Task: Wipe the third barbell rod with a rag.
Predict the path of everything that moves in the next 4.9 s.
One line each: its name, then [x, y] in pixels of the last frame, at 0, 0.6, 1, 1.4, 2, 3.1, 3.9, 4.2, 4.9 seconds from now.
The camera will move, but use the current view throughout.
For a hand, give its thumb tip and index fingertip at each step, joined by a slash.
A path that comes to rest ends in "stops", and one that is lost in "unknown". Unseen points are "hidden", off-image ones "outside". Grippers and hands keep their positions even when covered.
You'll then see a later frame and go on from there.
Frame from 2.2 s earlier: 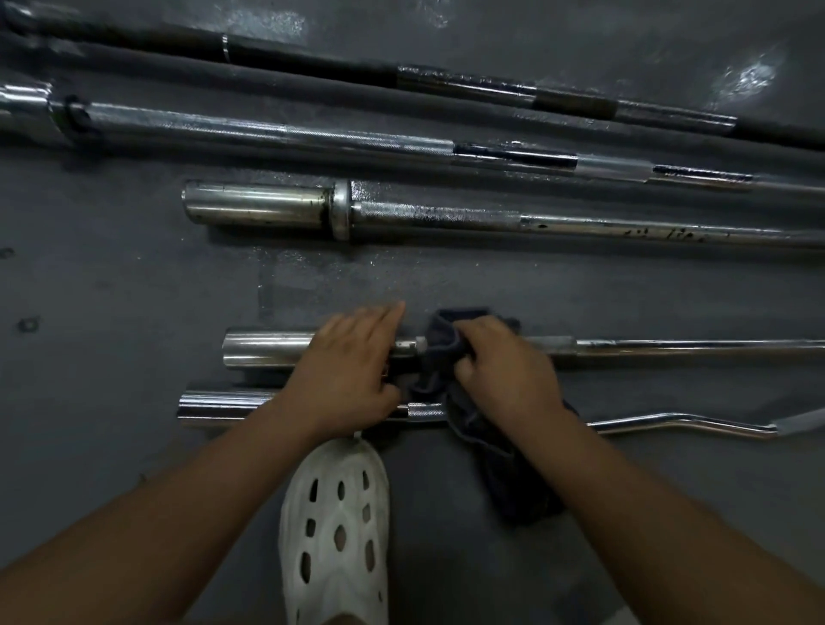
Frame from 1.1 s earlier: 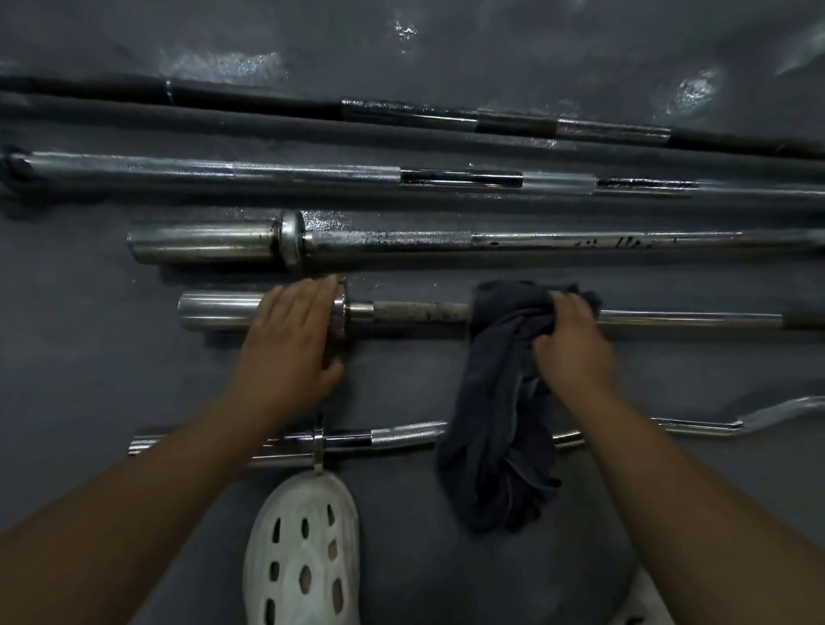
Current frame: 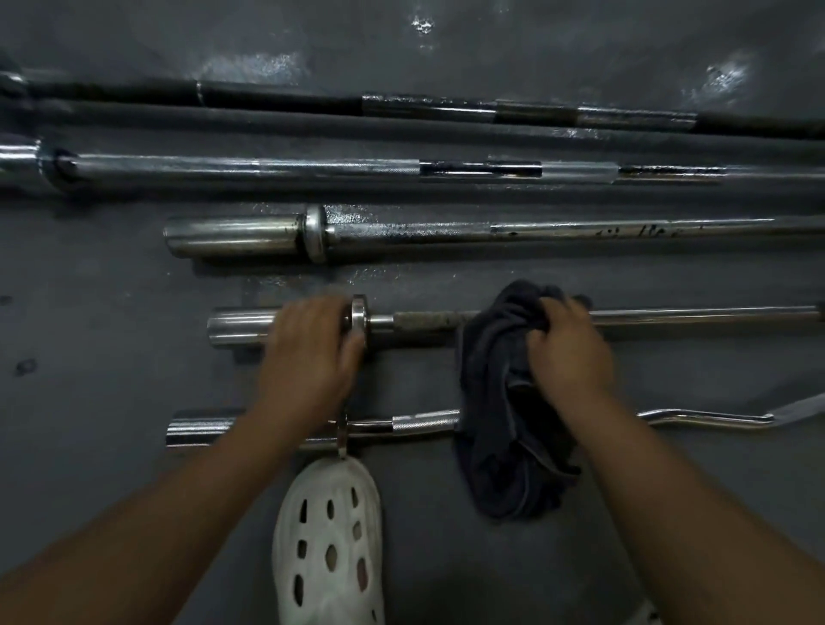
dark blue-gray rag: [505, 402] [498, 395] [466, 405] [474, 411] [494, 383] [486, 412] [468, 389] [407, 384] [438, 415]
short straight chrome barbell: [599, 317] [588, 293] [557, 330] [560, 348] [535, 305] [521, 357] [525, 317] [532, 338] [539, 324]
left hand: [362, 329]/[338, 298] [350, 337]/[336, 266] [362, 350]/[345, 303] [304, 394]/[280, 352] [327, 322]/[289, 277] [315, 345]/[319, 335] [328, 337]/[325, 307] [320, 339]/[324, 337] [366, 350]/[355, 310]
right hand: [538, 333]/[536, 309] [530, 313]/[535, 275] [486, 351]/[489, 314] [505, 364]/[501, 325] [397, 363]/[380, 300] [373, 383]/[356, 336] [366, 377]/[355, 302] [410, 337]/[415, 279] [416, 349]/[388, 309]

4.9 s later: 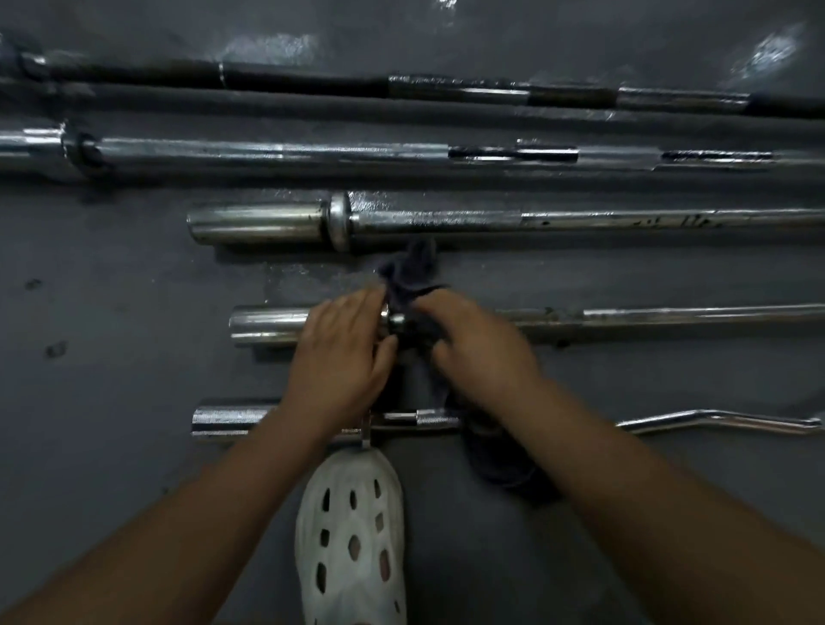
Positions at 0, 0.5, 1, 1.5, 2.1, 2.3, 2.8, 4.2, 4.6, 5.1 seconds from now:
dark blue-gray rag: [464, 410] [517, 397] [483, 382] [510, 390] [429, 388] [494, 383] [419, 371] [523, 394] [532, 441] [740, 585]
short straight chrome barbell: [574, 318] [628, 355] [591, 317] [578, 341] [570, 334] [572, 320] [579, 315] [616, 346] [654, 356] outside
left hand: [391, 341]/[379, 299] [416, 373]/[412, 359] [426, 340]/[393, 279] [391, 313]/[389, 298] [339, 308]/[345, 299] [365, 322]/[362, 305] [350, 348]/[354, 301] [460, 389]/[446, 348] [470, 421]/[452, 358] [726, 528]/[747, 358]
right hand: [442, 341]/[414, 299] [558, 358]/[548, 324] [507, 354]/[497, 305] [396, 373]/[379, 335] [436, 333]/[419, 306] [390, 381]/[375, 318] [436, 345]/[436, 289] [562, 380]/[562, 328] [580, 416]/[573, 411] outside

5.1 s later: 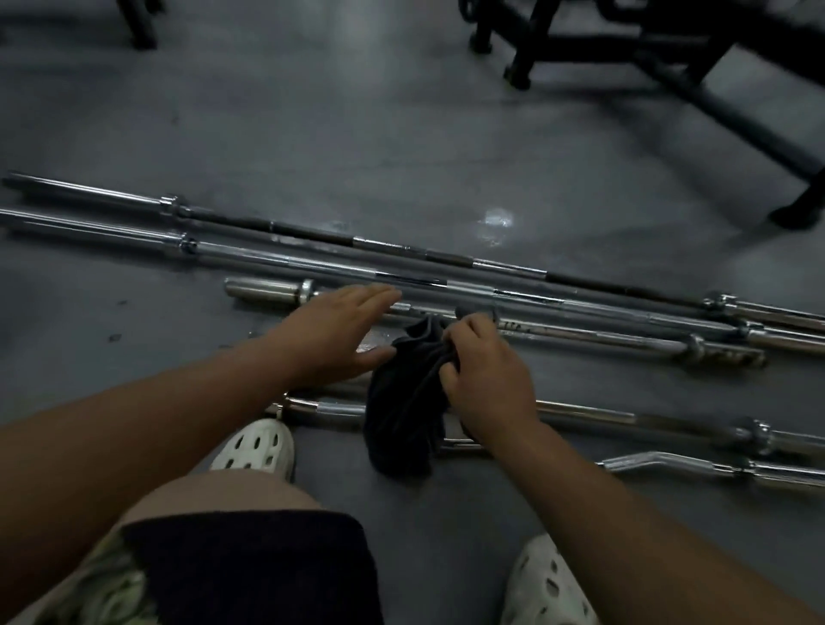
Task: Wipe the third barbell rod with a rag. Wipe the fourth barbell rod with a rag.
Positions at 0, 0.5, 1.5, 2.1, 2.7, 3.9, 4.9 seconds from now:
dark blue-gray rag: [410, 390] [655, 556] [802, 375] [803, 353] [707, 390] [654, 393] [652, 395]
worn barbell with black marks: [505, 326] [505, 326] [505, 326] [505, 326] [505, 326] [549, 349] [557, 357]
left hand: [394, 349]/[400, 286] [626, 438]/[649, 315] [798, 347]/[819, 326] [809, 384]/[796, 353] [703, 359]/[672, 338] [629, 361]/[600, 353] [636, 375]/[610, 364]
right hand: [448, 361]/[449, 348] [686, 463]/[678, 433] outside [806, 356]/[820, 330] [729, 346]/[730, 339] [663, 369]/[664, 340] [661, 382]/[666, 358]

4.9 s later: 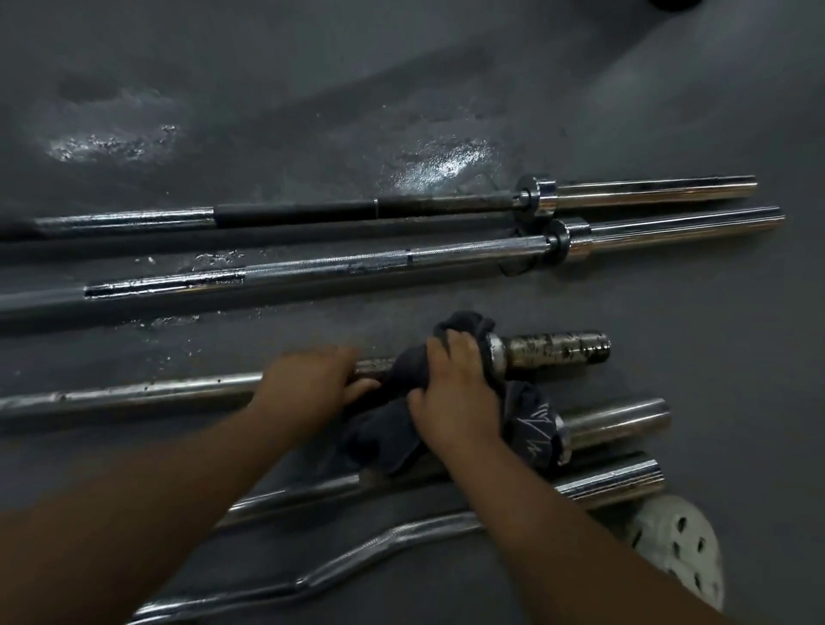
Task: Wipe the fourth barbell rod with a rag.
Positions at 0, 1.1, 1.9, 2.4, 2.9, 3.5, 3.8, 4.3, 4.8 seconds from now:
dark blue-gray rag: [402, 415] [392, 425] [382, 424] [396, 420] [374, 419] [372, 426] [397, 421] [446, 431] [388, 422]
worn barbell with black marks: [251, 383] [262, 381] [225, 386] [238, 387] [251, 388] [241, 393] [232, 394] [237, 390] [224, 388]
left hand: [380, 384]/[347, 366] [347, 393]/[323, 382] [331, 387]/[296, 376] [328, 400]/[293, 391] [327, 415]/[302, 404] [335, 415]/[304, 399] [328, 403]/[295, 388] [322, 408]/[306, 401] [326, 391]/[297, 375]
right hand: [418, 386]/[433, 333] [404, 410]/[410, 346] [408, 408]/[383, 351] [413, 406]/[407, 358] [388, 412]/[356, 357] [389, 410]/[387, 366] [412, 408]/[430, 360] [338, 438]/[325, 368] [404, 417]/[407, 347]

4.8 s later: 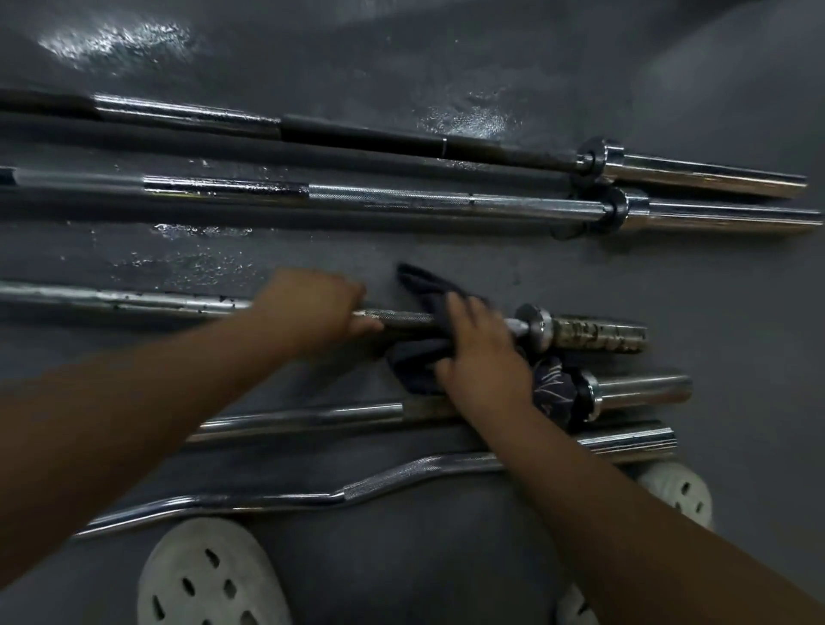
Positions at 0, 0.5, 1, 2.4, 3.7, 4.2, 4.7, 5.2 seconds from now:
dark blue-gray rag: [432, 361] [448, 358] [434, 357] [460, 349] [485, 364] [400, 350] [427, 359] [496, 371]
worn barbell with black marks: [264, 309] [284, 315] [290, 316] [297, 306] [292, 320] [319, 315] [323, 316] [365, 315]
left hand: [376, 322]/[345, 304] [366, 339]/[346, 314] [387, 328]/[352, 331] [373, 315]/[343, 301] [352, 332]/[332, 313] [330, 332]/[312, 310] [289, 339]/[256, 320] [382, 333]/[346, 313]
right hand: [448, 358]/[459, 291] [457, 358]/[489, 302] [449, 369]/[447, 307] [471, 320]/[519, 269] [390, 359]/[406, 293] [408, 357]/[433, 287] [432, 338]/[463, 290] [516, 330]/[561, 289]

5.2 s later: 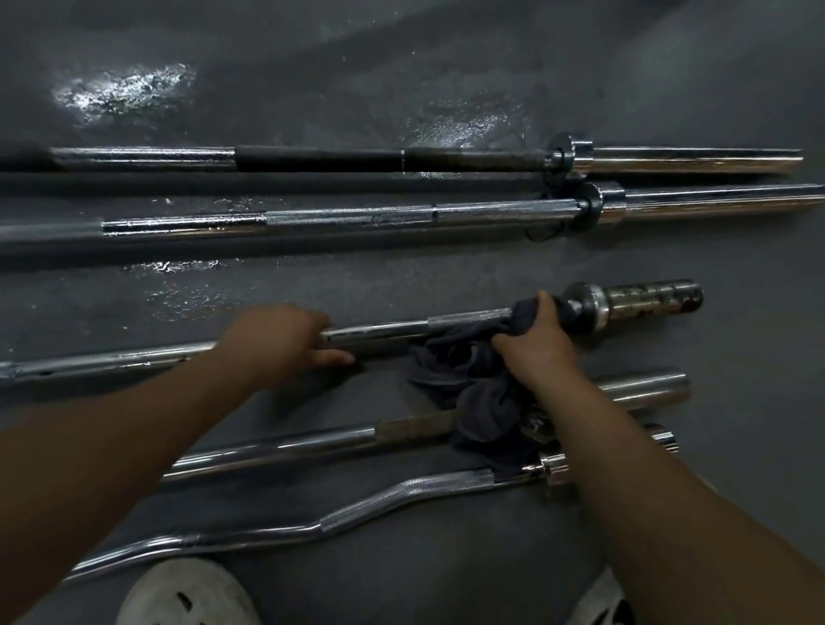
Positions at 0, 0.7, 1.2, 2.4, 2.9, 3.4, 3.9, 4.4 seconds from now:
dark blue-gray rag: [477, 384] [482, 382] [497, 380] [493, 383] [507, 371] [489, 362] [459, 378] [482, 372]
worn barbell with black marks: [335, 338] [353, 332] [386, 329] [404, 328] [416, 306] [389, 287] [390, 305] [390, 311]
left hand: [352, 355]/[316, 337] [342, 352]/[328, 331] [401, 343]/[375, 330] [436, 344]/[422, 331] [434, 320]/[415, 295] [387, 300]/[372, 285] [383, 327]/[372, 304] [403, 324]/[381, 307]
right hand: [493, 340]/[539, 293] [507, 345]/[523, 290] [544, 334]/[552, 286] [522, 347]/[510, 298] [551, 327]/[556, 286] [530, 306]/[542, 253] [472, 330]/[471, 277] [514, 341]/[493, 284]

